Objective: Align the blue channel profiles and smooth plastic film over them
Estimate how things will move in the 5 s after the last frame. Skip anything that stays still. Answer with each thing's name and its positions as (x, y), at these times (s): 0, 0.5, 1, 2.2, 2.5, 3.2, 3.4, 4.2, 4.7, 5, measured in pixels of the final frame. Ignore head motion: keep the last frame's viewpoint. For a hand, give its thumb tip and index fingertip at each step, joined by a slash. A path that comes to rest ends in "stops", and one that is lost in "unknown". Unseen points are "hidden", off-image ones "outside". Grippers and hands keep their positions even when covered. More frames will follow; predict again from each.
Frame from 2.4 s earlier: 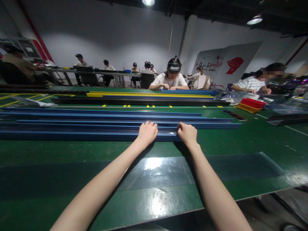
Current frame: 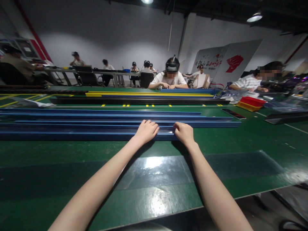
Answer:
left hand: (159, 128)/(156, 130) (162, 132)/(161, 131) (162, 131)/(159, 132) (167, 138)/(168, 133) (166, 138)/(166, 133) (164, 140)/(165, 133) (165, 140)/(165, 133) (166, 140)/(163, 136) stops
right hand: (177, 128)/(174, 128) (179, 126)/(174, 126) (187, 126)/(182, 125) (186, 132)/(183, 130) (185, 131)/(183, 132) (186, 127)/(185, 136) (184, 127)/(184, 135) (181, 130)/(182, 133) stops

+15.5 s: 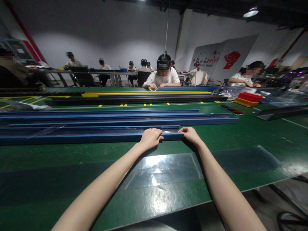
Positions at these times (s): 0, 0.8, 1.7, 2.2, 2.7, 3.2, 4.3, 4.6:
left hand: (162, 137)/(161, 136) (161, 138)/(158, 136) (154, 138)/(153, 136) stops
right hand: (179, 133)/(179, 134) (174, 129)/(175, 134) (166, 136)/(168, 136) (166, 135)/(168, 137) (168, 135)/(171, 136) (176, 134)/(178, 136) (166, 135)/(170, 135) (167, 135)/(171, 135)

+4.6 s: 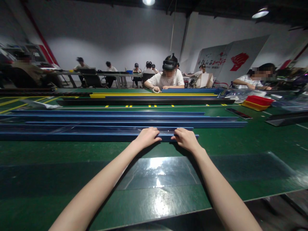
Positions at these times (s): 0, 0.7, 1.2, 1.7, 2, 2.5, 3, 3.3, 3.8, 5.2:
right hand: (172, 137)/(176, 137) (177, 136)/(180, 138) (177, 137)/(180, 138) (176, 136)/(180, 138) (176, 137)/(180, 138) (171, 140)/(170, 136) (170, 139)/(168, 135) (168, 139)/(167, 135) (167, 139)/(165, 136) (168, 139)/(171, 138)

